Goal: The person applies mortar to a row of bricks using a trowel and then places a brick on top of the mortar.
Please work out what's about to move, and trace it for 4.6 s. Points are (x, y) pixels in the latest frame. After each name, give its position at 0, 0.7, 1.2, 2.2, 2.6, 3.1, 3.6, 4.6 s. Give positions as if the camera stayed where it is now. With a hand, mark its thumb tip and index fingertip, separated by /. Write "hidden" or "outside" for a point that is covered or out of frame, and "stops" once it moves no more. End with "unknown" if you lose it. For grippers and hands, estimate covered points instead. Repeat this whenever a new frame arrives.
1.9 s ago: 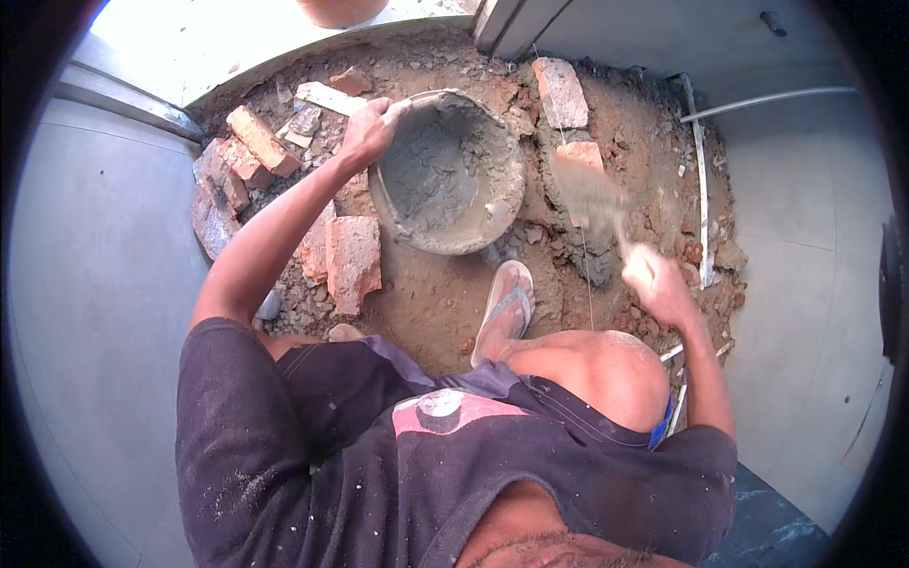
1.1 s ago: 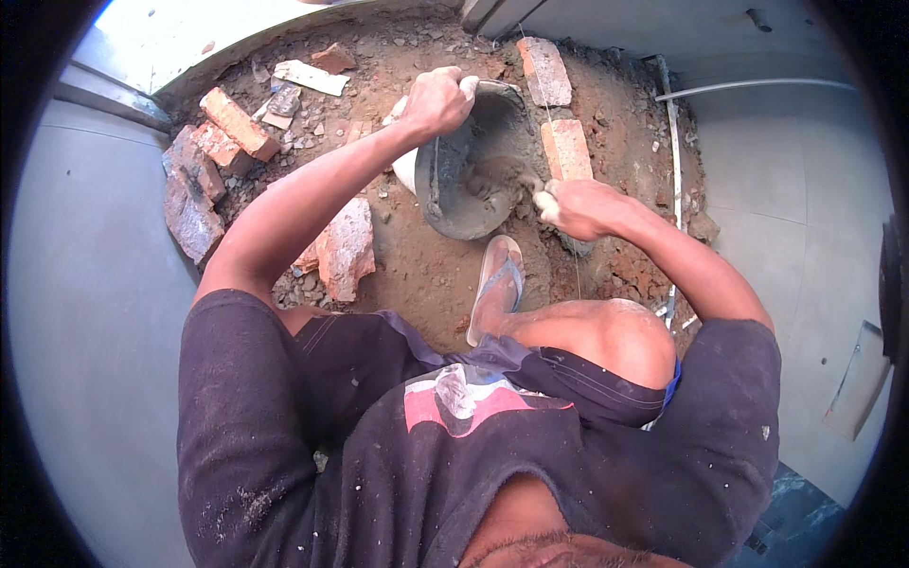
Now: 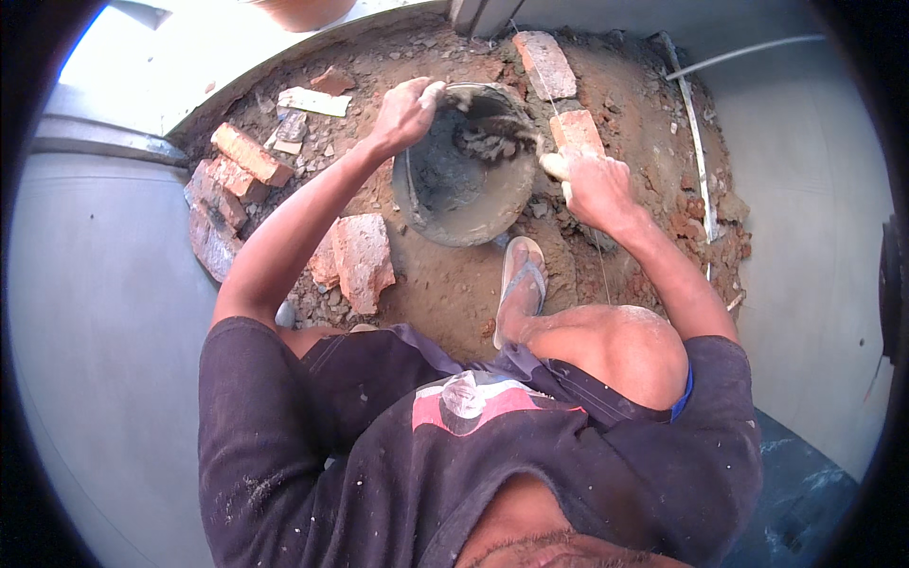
mortar-coated grey bucket: (464, 163) (462, 168) (473, 174) stops
mason's trowel: (508, 138) (492, 130) (462, 211) (464, 219) (493, 186) (483, 209) (481, 181) (480, 175)
left hand: (441, 82)/(433, 91) (449, 86)/(432, 98) (476, 95)/(461, 101) (478, 100)/(461, 107) (490, 99)/(473, 108) (479, 104)/(466, 110) (461, 97)/(444, 106) (475, 99)/(456, 105)
right hand: (574, 183)/(556, 164) (555, 161)/(541, 149) (486, 253)/(480, 234) (480, 255)/(481, 249) (542, 223)/(541, 200) (504, 256)/(504, 235) (532, 227)/(529, 203) (540, 207)/(522, 189)

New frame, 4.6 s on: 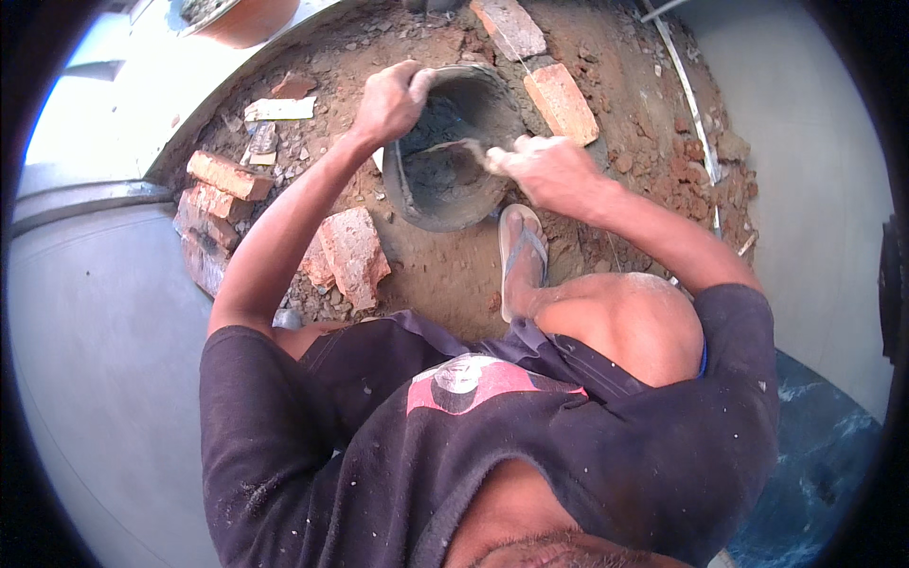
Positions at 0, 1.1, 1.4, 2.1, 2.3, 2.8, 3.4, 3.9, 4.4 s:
mason's trowel: (454, 148) (494, 154) (488, 176) (488, 131) (489, 113) (526, 141) (472, 153) (482, 154) (507, 112)
left hand: (434, 70)/(417, 80) (444, 74)/(428, 84) (454, 73)/(440, 82) (436, 70)/(416, 84) (450, 67)/(431, 80) (454, 73)/(437, 81) (433, 69)/(418, 83) (445, 73)/(431, 81) (418, 65)/(398, 86)
right hand: (523, 171)/(501, 155) (551, 182)/(542, 168) (520, 193)/(519, 180) (544, 180)/(530, 153) (540, 159)/(526, 142) (568, 182)/(562, 174) (524, 191)/(517, 165) (532, 199)/(519, 178) (545, 205)/(552, 175)

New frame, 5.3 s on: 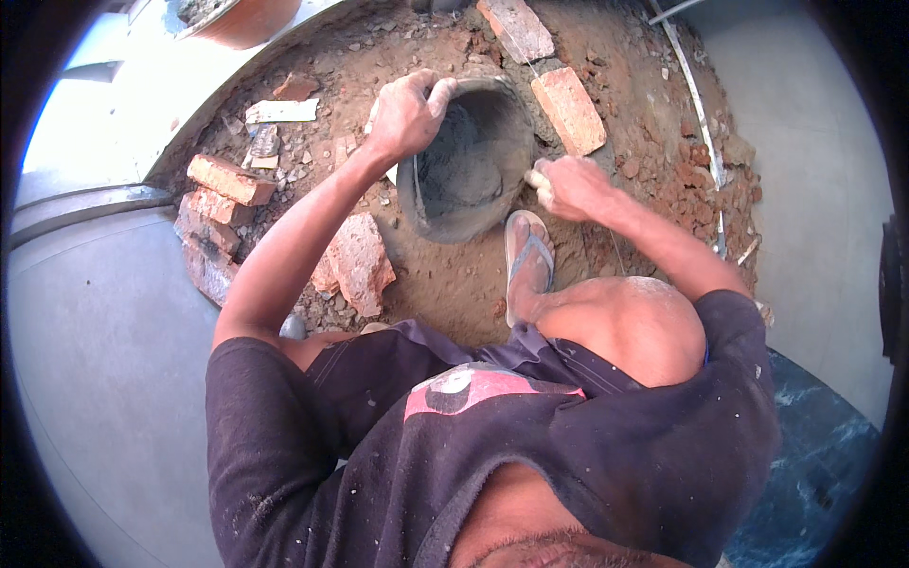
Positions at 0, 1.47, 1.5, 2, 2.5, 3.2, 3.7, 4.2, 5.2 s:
mortar-coated grey bucket: (462, 160) (458, 153) (456, 153) (460, 153) (467, 161) (463, 155) (457, 152) (441, 143) (438, 139)
mason's trowel: (494, 159) (490, 118) (480, 115) (498, 107) (503, 138) (470, 173) (485, 126) (501, 110) (500, 114)
left hand: (455, 83)/(431, 99) (445, 73)/(422, 87) (446, 73)/(423, 87) (447, 74)/(424, 88) (469, 85)/(452, 90) (452, 77)/(433, 89) (452, 73)/(424, 89) (414, 60)/(405, 81) (408, 61)/(392, 81)
right hand: (550, 187)/(550, 182) (531, 159)/(520, 143) (522, 154)/(513, 140) (557, 152)/(544, 138) (565, 174)/(546, 158) (512, 215)/(496, 193) (543, 170)/(521, 152) (550, 194)/(556, 163) (545, 199)/(547, 178)

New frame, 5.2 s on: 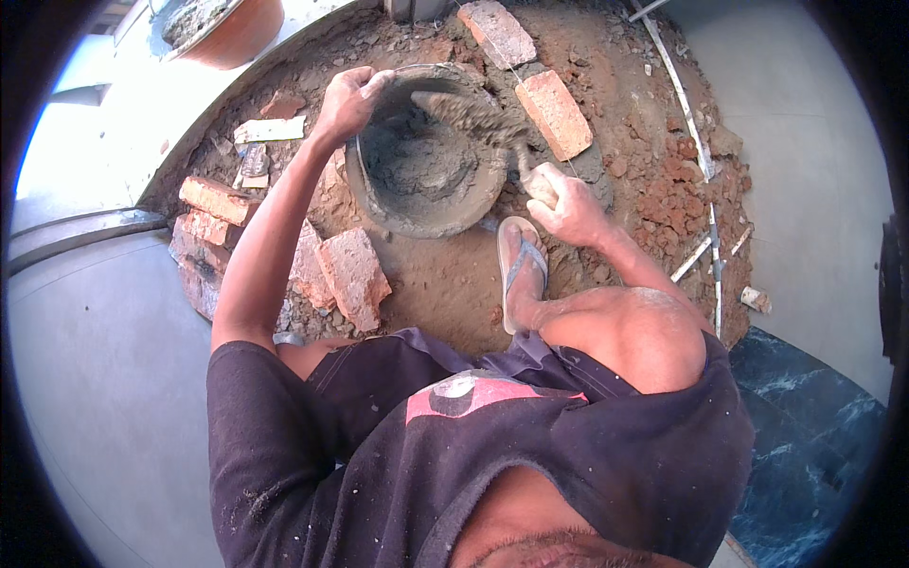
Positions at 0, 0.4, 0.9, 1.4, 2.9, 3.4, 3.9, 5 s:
mason's trowel: (486, 122) (496, 187) (513, 163) (548, 150) outside (515, 22) outside outside
left hand: (393, 74)/(378, 95) (375, 72)/(366, 96) (388, 72)/(383, 92) (400, 74)/(385, 95) (387, 79)/(372, 104) (379, 80)/(368, 104) (374, 82)/(365, 105) (383, 79)/(362, 107)
right hand: (535, 204)/(536, 183) (536, 225)/(540, 208) (553, 235)/(555, 211) (608, 200)/(611, 177) (535, 41)/(544, 28) (572, 61)/(564, 44) (556, 16)/(544, 2) (568, 43)/(566, 26)

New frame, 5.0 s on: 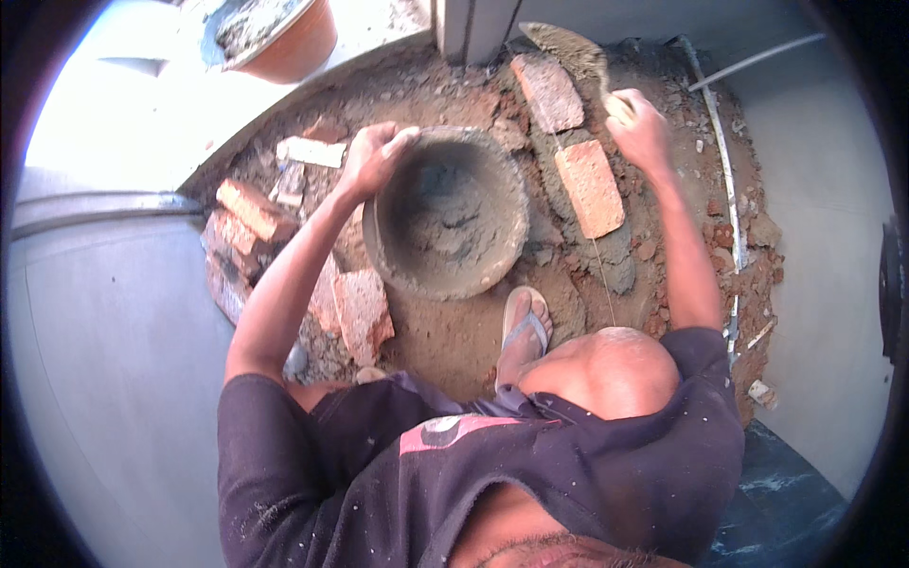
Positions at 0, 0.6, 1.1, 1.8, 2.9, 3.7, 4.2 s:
mason's trowel: (574, 54) (477, 262) (498, 226) (573, 59) (563, 44) (549, 77) (551, 73)
left hand: (416, 132)/(393, 156) (448, 137)/(423, 154) (413, 131)/(400, 155) (397, 133)/(383, 156) stops
right hand: (615, 117)/(616, 96) (533, 281)/(536, 270) (564, 259)/(555, 254) (594, 111)/(600, 93) (611, 77)/(602, 65) (568, 94)/(563, 104) (577, 97)/(579, 109)

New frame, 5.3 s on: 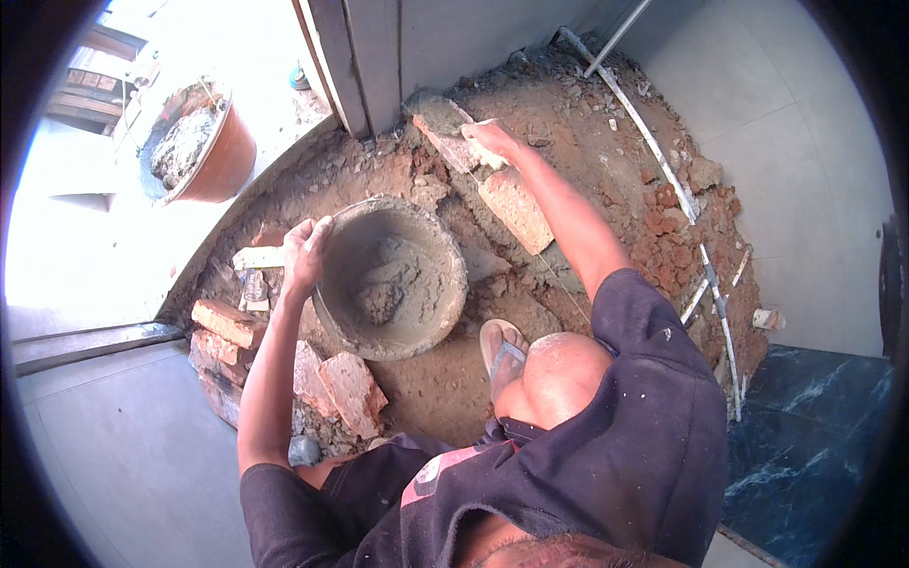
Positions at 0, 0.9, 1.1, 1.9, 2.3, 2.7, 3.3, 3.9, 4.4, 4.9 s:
mortar-coated grey bucket: (389, 278) (385, 279) (385, 280) (395, 278) (398, 278) (399, 281) (401, 280) (409, 288) stops
mason's trowel: (446, 119) (440, 112) (451, 117) (435, 265) (432, 257) (432, 254) (429, 260) (414, 279) (434, 291) (426, 295)
left hand: (328, 220)/(324, 242) (326, 224)/(322, 245) (325, 223)/(322, 243) (338, 217)/(336, 238) (335, 218)/(335, 236) (340, 221)/(339, 241) (344, 219)/(343, 241) (370, 224)/(361, 237) (380, 225)/(372, 234) (372, 223)/(362, 242)
right hand: (463, 133)/(469, 143) (468, 128)/(475, 127) (479, 131)/(487, 141) (497, 301)/(492, 279) (500, 300)/(501, 279) (495, 306)/(494, 282) (508, 306)/(496, 289) (471, 301)/(461, 292) (469, 311)/(471, 298) (490, 314)/(476, 296)

